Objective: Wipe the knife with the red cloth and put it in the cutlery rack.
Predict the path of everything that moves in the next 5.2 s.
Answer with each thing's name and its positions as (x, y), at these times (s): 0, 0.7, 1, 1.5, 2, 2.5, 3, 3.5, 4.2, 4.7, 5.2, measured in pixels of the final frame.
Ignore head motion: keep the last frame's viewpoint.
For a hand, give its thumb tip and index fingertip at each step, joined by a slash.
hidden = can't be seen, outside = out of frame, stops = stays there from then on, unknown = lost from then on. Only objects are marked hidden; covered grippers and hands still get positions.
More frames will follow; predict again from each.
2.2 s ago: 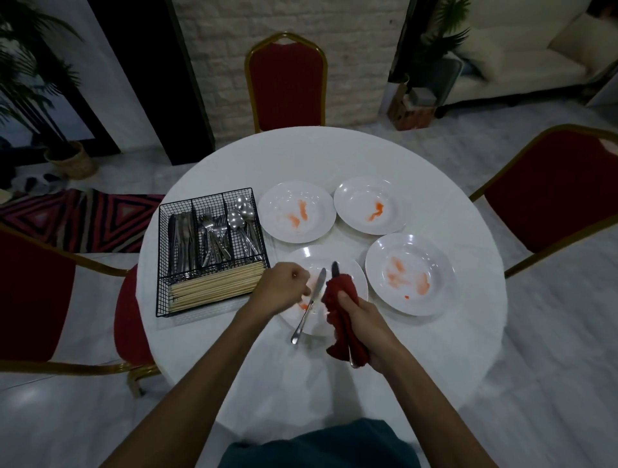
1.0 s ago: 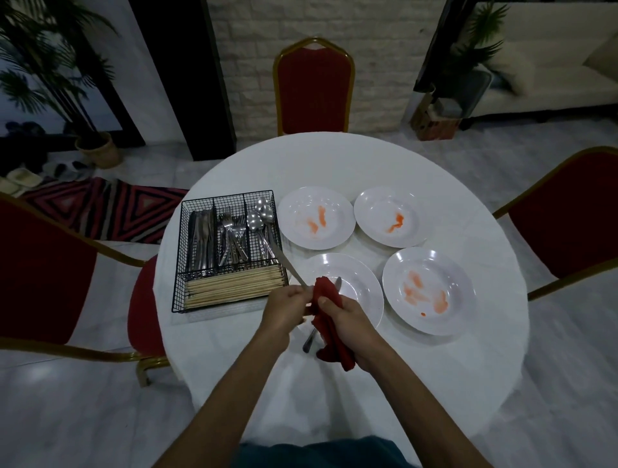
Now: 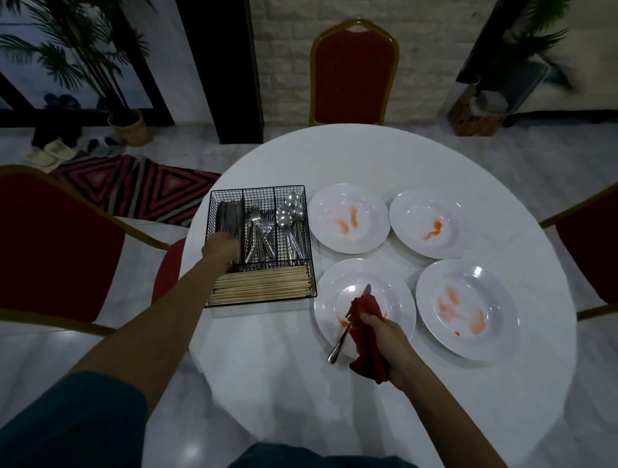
red cloth: (366, 338) (391, 356) (409, 357) (402, 324) (419, 319) (405, 320) (381, 322) (366, 347) (361, 365) (352, 349) (357, 343)
silver table knife: (350, 324) (358, 320) (366, 331) (389, 349) (369, 313) (387, 332) (376, 329) (370, 353) (335, 320) (324, 297) (226, 235)
left hand: (234, 250)/(235, 242) (349, 341)/(342, 338) (365, 341)/(358, 355) (396, 347)/(387, 364) (358, 325)/(369, 338) (386, 335)/(399, 370) (384, 334)/(387, 374) (358, 281)/(359, 299) (306, 278)/(310, 282) (334, 311)/(338, 312) (234, 249)/(234, 252)
right hand: (362, 319)/(353, 328) (395, 332)/(380, 338) (429, 320)/(396, 327) (403, 305)/(391, 306) (447, 299)/(419, 297) (411, 291)/(399, 292) (385, 299)/(370, 302) (363, 315)/(345, 326) (353, 335)/(340, 346) (346, 316)/(338, 316) (353, 315)/(343, 324)

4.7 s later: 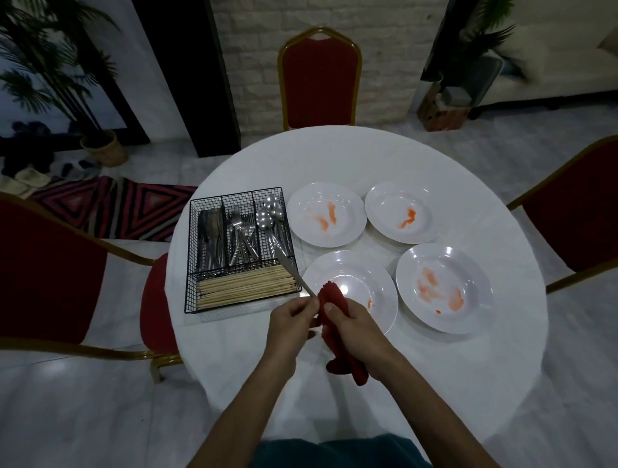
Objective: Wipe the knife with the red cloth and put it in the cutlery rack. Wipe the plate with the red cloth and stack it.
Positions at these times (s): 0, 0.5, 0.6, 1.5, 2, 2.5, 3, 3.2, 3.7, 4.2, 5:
red cloth: (337, 333) (342, 327) (347, 328) (362, 343) (369, 347) (357, 343) (366, 344) (382, 335) (410, 312) (390, 282) (350, 316)
silver table knife: (307, 288) (208, 239) (207, 237) (211, 237) (212, 237) hidden hidden hidden hidden hidden hidden
white plate: (349, 295) (349, 295) (349, 295) (349, 295) (349, 295) (349, 295) (351, 295) (352, 298) (346, 335) (358, 323) (341, 286)
left hand: (317, 299)/(321, 300) (217, 252)/(217, 255) (213, 249)/(211, 253) (220, 270)/(217, 269) (220, 259)/(219, 258) (281, 291)/(280, 279) (324, 319)/(317, 322) (325, 327)/(329, 315) (313, 353)/(315, 334) (304, 292)/(318, 295) (278, 248)/(294, 255)
right hand: (328, 302)/(321, 304) (335, 301)/(327, 311) (340, 301)/(332, 309) (357, 314)/(349, 322) (364, 320)/(354, 328) (362, 309)/(347, 321) (365, 317)/(364, 322) (383, 311)/(389, 321) (416, 288)/(419, 298) (384, 281)/(396, 276) (339, 354)/(325, 332)

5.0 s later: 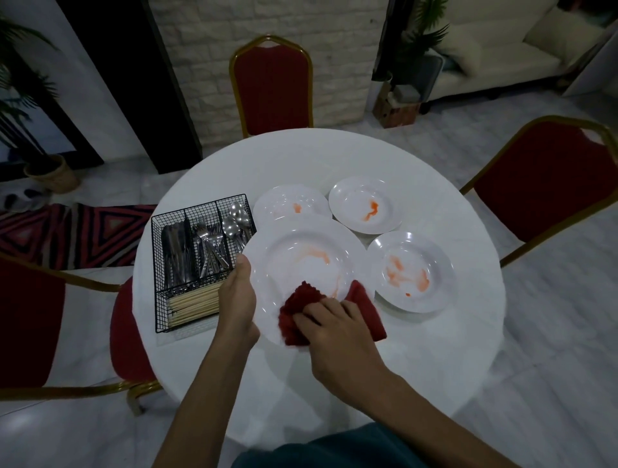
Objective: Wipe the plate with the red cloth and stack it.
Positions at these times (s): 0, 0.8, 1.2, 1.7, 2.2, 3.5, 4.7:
red cloth: (321, 309) (290, 302) (317, 273) (321, 306) (325, 266) (331, 292) (340, 313)
white plate: (308, 281) (311, 280) (312, 289) (297, 284) (319, 291) (377, 316) (373, 272)
left hand: (241, 252)/(260, 257) (253, 247)/(273, 254) (258, 242)/(275, 246) (237, 241)/(256, 248) (254, 244)/(276, 250) (290, 282)/(303, 280) (285, 254)/(301, 254)
right hand: (314, 347)/(298, 327) (266, 332)/(270, 292) (302, 298)/(308, 266) (337, 344)/(327, 323) (303, 287)/(320, 258) (337, 333)/(323, 280) (366, 352)/(341, 331)

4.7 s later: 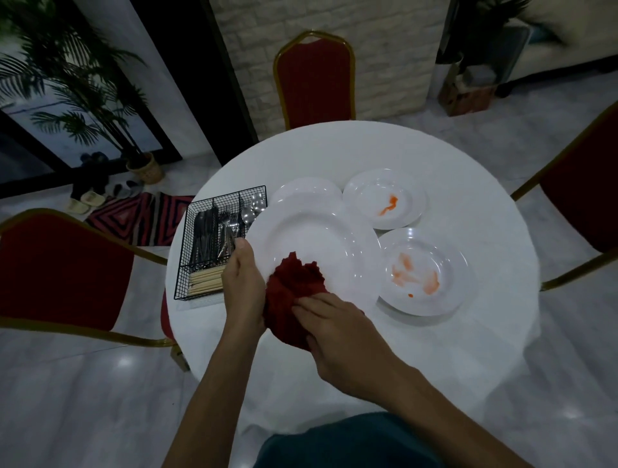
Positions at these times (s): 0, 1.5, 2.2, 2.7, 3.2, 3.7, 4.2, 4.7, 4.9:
red cloth: (292, 297) (297, 296) (306, 240) (339, 300) (317, 240) (303, 296) (372, 242) (349, 253) (353, 255)
white plate: (314, 261) (323, 286) (334, 267) (339, 269) (309, 271) (335, 267) (323, 286) (308, 298) (319, 297)
left hand: (240, 238)/(261, 240) (247, 247)/(274, 261) (268, 226)/(293, 234) (288, 221)/(304, 229) (255, 231)/(274, 241) (280, 232)/(301, 244) (263, 236)/(281, 241) (274, 236)/(277, 260) (290, 232)/(286, 255)
right hand: (309, 337)/(291, 314) (277, 312)/(277, 301) (286, 291)/(296, 252) (326, 317)/(328, 326) (306, 257)/(317, 243) (292, 303)/(299, 299) (379, 244)/(390, 242) (338, 257)/(353, 244) (318, 251)/(346, 235)

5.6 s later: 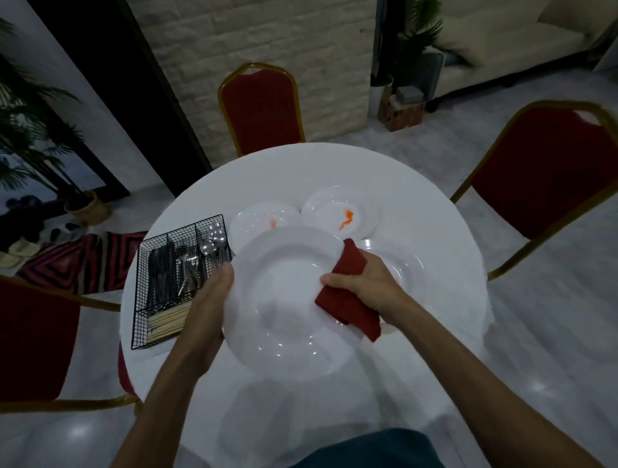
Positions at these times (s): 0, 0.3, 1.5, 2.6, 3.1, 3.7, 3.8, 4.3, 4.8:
red cloth: (349, 291) (344, 275) (341, 276) (345, 279) (325, 256) (357, 275) (341, 271) (341, 245) (318, 266)
white plate: (295, 303) (305, 314) (287, 278) (297, 290) (307, 323) (319, 327) (320, 329) (277, 249) (295, 325)
left hand: (228, 260)/(245, 256) (245, 252)/(263, 267) (211, 242)/(226, 234) (227, 247)/(246, 245) (286, 248)/(301, 264) (277, 257)/(289, 266) (288, 258)/(308, 264) (192, 212)/(219, 211) (280, 248)/(300, 257)
right hand: (322, 282)/(329, 262) (309, 264)/(335, 249) (329, 269)/(332, 268) (331, 265)/(339, 264) (305, 268)/(320, 249) (338, 282)/(338, 261) (329, 282)/(339, 265) (325, 233)/(335, 230) (302, 275)/(325, 258)

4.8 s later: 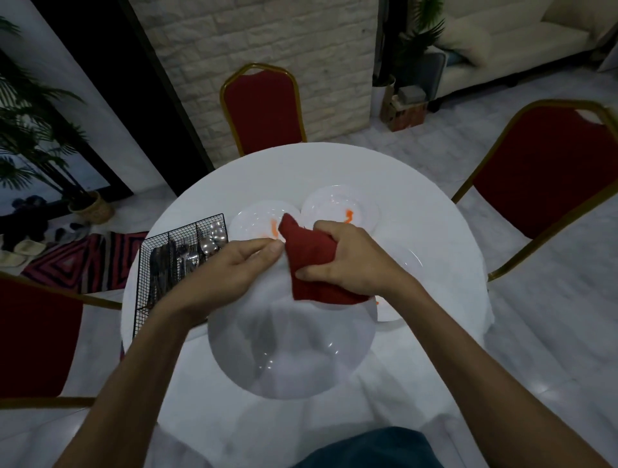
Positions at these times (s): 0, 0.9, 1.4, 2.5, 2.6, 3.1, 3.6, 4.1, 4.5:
red cloth: (315, 263) (328, 252) (346, 248) (297, 295) (311, 267) (298, 283) (293, 297) (282, 300) (309, 260)
white plate: (292, 321) (307, 307) (298, 269) (283, 268) (292, 271) (271, 268) (273, 261) (285, 264) (305, 281)
left hand: (276, 245)/(296, 254) (278, 235)/(301, 243) (234, 223)/(250, 228) (212, 233)/(231, 236) (222, 238)/(243, 239) (197, 238)/(216, 237) (193, 223)/(218, 228) (207, 225)/(232, 230) (223, 236)/(253, 244)
right hand: (299, 272)/(321, 255) (307, 258)/(340, 248) (343, 257)/(364, 233) (297, 314)/(283, 283) (308, 282)/(301, 252) (299, 301)/(285, 278) (299, 318)/(275, 296) (278, 321)/(264, 291) (291, 289)/(291, 254)

